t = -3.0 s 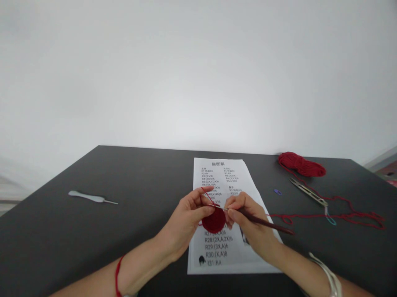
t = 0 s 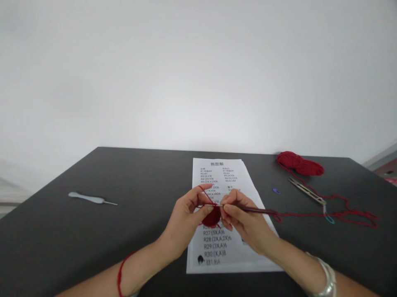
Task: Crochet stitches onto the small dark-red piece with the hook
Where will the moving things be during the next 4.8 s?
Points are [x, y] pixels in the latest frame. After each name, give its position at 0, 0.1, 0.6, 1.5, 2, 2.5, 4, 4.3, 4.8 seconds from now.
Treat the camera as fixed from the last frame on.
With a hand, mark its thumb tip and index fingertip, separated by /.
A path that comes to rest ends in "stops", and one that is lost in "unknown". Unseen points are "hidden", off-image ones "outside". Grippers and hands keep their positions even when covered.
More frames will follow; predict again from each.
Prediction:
small dark-red crochet piece: [212, 217] [213, 219] [210, 215] [199, 223] [211, 217] [210, 217] [211, 218] [210, 212] [209, 212]
crochet hook with dark wooden handle: [243, 209] [246, 220] [253, 218] [259, 213] [252, 209] [258, 219] [237, 242] [251, 234] [253, 218]
left hand: [215, 206]/[214, 198] [218, 207]/[216, 190] [215, 206]/[214, 187] [208, 217]/[218, 200] [216, 209]/[215, 193] [215, 206]/[212, 190] [217, 204]/[213, 187] [207, 203]/[213, 188] [208, 203]/[210, 202]
right hand: [225, 205]/[230, 209] [221, 211]/[226, 214] [226, 210]/[231, 214] [233, 218]/[241, 217] [229, 204]/[233, 207] [228, 210]/[235, 215] [220, 216]/[219, 228] [225, 213]/[228, 220] [226, 211]/[231, 215]

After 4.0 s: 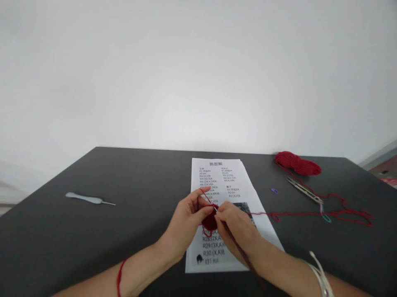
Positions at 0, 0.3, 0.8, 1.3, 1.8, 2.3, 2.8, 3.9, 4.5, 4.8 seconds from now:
crochet hook with dark wooden handle: [236, 244] [249, 236] [251, 220] [235, 252] [244, 227] [244, 233] [253, 217] [249, 207] [255, 214] [252, 228]
left hand: [216, 206]/[212, 189] [206, 205]/[212, 190] [207, 205]/[209, 204] [217, 210]/[214, 191] [217, 213]/[213, 187] [216, 211]/[214, 190] [210, 208]/[210, 187] [217, 212]/[215, 192] [214, 210]/[212, 191] [213, 207]/[211, 190]
right hand: [219, 218]/[218, 230] [224, 215]/[227, 222] [224, 213]/[230, 217] [218, 218]/[216, 228] [220, 213]/[224, 216] [221, 217]/[222, 221] [225, 211]/[231, 214] [230, 203]/[235, 207] [228, 209]/[234, 212] [225, 214]/[228, 221]

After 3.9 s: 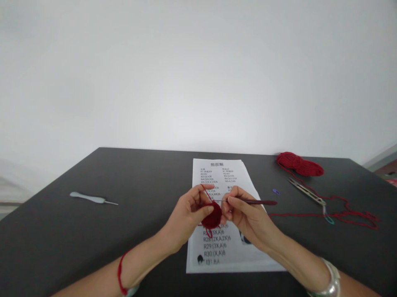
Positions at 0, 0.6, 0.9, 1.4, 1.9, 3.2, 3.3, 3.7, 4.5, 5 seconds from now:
small dark-red crochet piece: [212, 216] [209, 216] [210, 213] [211, 214] [209, 218] [211, 215] [214, 220] [209, 216] [199, 219] [209, 219]
crochet hook with dark wooden handle: [247, 202] [253, 209] [250, 222] [242, 232] [233, 253] [242, 206] [241, 228] [243, 214] [254, 208] [245, 200]
left hand: [216, 207]/[214, 189] [213, 205]/[211, 187] [212, 203]/[211, 186] [210, 205]/[213, 192] [216, 205]/[214, 188] [214, 206]/[213, 185] [218, 208]/[214, 185] [213, 207]/[215, 186] [206, 212]/[215, 193] [215, 212]/[217, 194]
right hand: [228, 198]/[234, 203] [227, 205]/[233, 208] [224, 209]/[227, 216] [219, 212]/[219, 218] [218, 214]/[214, 224] [221, 203]/[227, 207] [218, 213]/[221, 220] [222, 208]/[226, 212] [230, 211]/[236, 211] [228, 200]/[234, 205]

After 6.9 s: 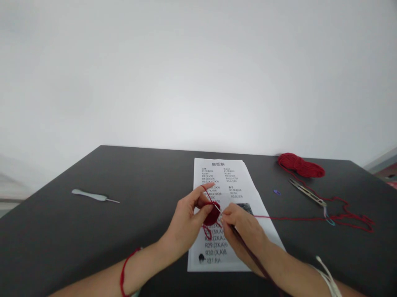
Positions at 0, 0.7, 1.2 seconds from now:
crochet hook with dark wooden handle: [243, 243] [249, 213] [250, 229]
right hand: [223, 220]/[223, 232] [225, 206]/[231, 211] [225, 216]/[227, 220]

